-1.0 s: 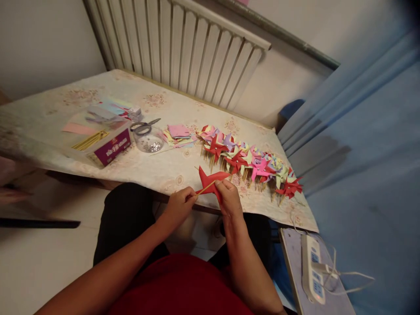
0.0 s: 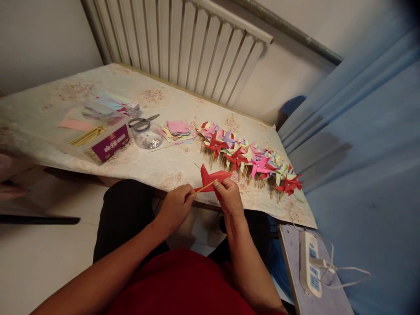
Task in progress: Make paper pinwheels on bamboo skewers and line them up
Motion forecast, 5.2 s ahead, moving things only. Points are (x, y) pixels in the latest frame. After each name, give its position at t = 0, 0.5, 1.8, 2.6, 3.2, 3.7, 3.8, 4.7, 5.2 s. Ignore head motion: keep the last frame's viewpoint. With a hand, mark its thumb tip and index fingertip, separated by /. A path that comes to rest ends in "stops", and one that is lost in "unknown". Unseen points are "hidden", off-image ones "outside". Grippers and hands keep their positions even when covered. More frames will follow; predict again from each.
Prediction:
red paper pinwheel: (214, 181) (210, 179) (185, 171) (187, 174) stops
bamboo skewer: (203, 188) (201, 183) (174, 181) hidden hidden hidden hidden hidden hidden
bamboo skewer: (198, 166) (198, 166) (208, 176) (215, 178) (214, 177) (214, 179) (214, 179) (213, 180) (212, 182)
left hand: (193, 194)/(192, 200) (192, 191)/(191, 196) (174, 185)/(172, 187) (172, 171)/(171, 175) (168, 166)/(166, 170) stops
right hand: (213, 181)/(215, 188) (221, 177)/(215, 180) (219, 185)/(218, 182) (227, 191)/(222, 187) (222, 186)/(220, 185) (223, 186)/(219, 185) (223, 187)/(219, 185) (223, 189)/(219, 185) (223, 191)/(220, 190)

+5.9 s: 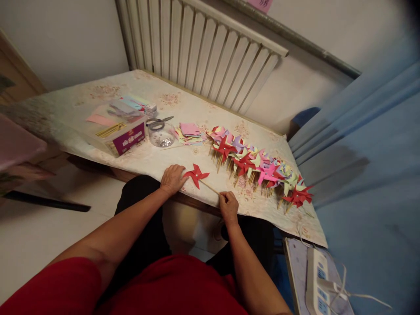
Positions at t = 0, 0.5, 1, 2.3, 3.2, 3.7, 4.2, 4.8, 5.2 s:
left hand: (188, 177)/(186, 171) (189, 177)/(185, 174) (190, 178)/(186, 177) (190, 179)/(186, 178) (190, 179)/(186, 178) (190, 180)/(187, 178) (194, 189)/(196, 178) stops

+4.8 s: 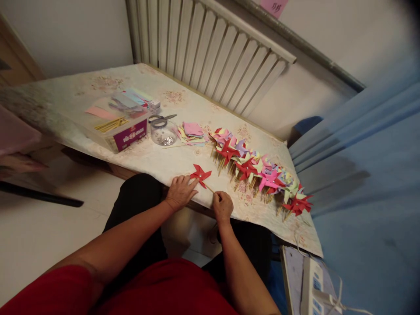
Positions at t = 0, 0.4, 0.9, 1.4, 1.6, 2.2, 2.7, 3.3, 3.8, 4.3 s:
left hand: (197, 191)/(198, 178) (197, 191)/(199, 179) (192, 180)/(192, 171) (196, 181)/(196, 172) (196, 179)/(196, 170) (198, 179)/(198, 172) (199, 179)/(199, 171) (202, 177)/(204, 173) stops

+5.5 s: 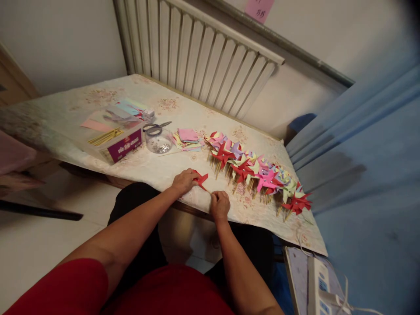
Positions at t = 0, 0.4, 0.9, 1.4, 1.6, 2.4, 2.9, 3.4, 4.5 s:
red paper pinwheel: (199, 179) (199, 179) (199, 180) (200, 180) (200, 179) (198, 181) (201, 187) (201, 187) (205, 190)
bamboo skewer: (208, 192) (208, 192) (209, 192) (209, 191) (209, 192) (221, 196) (224, 195) (225, 195) (222, 193)
left hand: (200, 182)/(200, 179) (200, 181)/(201, 179) (200, 182)/(201, 179) (200, 181)/(200, 179) (199, 182)/(201, 179) (181, 191)/(179, 189) (179, 180)/(179, 182) (186, 178)/(185, 180) (202, 195)/(198, 191)
right hand: (215, 193)/(212, 196) (215, 194)/(212, 196) (215, 194)/(212, 196) (216, 194)/(213, 196) (216, 194)/(213, 197) (231, 204)/(228, 206) (233, 204)/(231, 205) (233, 203)/(231, 205) (232, 199)/(231, 201)

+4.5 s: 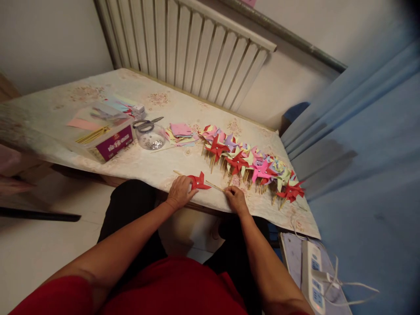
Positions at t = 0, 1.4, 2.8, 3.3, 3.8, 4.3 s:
bamboo skewer: (217, 186) (217, 190) (214, 189) (215, 190) (217, 191) (228, 191)
left hand: (197, 189)/(192, 185) (201, 188)/(199, 184) (202, 186)/(199, 184) (202, 187)/(199, 183) (201, 187)/(200, 184) (181, 177)/(182, 173)
right hand: (227, 191)/(226, 193) (226, 192)/(225, 194) (222, 191)/(221, 193) (222, 191)/(220, 194) (225, 193)/(225, 195) (236, 196)/(237, 199)

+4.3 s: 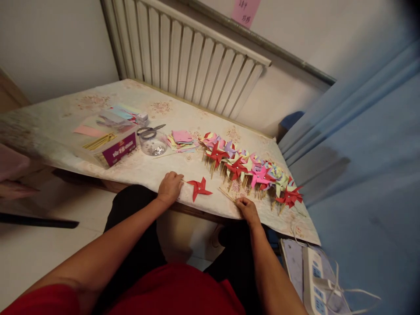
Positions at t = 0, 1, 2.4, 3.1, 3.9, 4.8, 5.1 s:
red paper pinwheel: (199, 188) (183, 166) (186, 175) (188, 178) (189, 179) (190, 181) (191, 183)
bamboo skewer: (183, 181) (180, 183) (195, 189) (198, 188) (204, 188) (210, 182) (212, 184)
bamboo skewer: (228, 196) (228, 196) (222, 191) (202, 192) (205, 186) (208, 180) (212, 181)
left hand: (182, 182)/(184, 178) (177, 190)/(177, 190) (171, 181)/(173, 179) (174, 184)/(178, 183) (179, 171)/(181, 172) (177, 181)/(177, 184) (179, 183)/(176, 182)
right hand: (236, 201)/(237, 205) (236, 200)/(237, 205) (227, 201)/(225, 202) (207, 195)/(202, 195) (211, 192)/(207, 191) (213, 190)/(210, 185) (218, 192)/(214, 185)

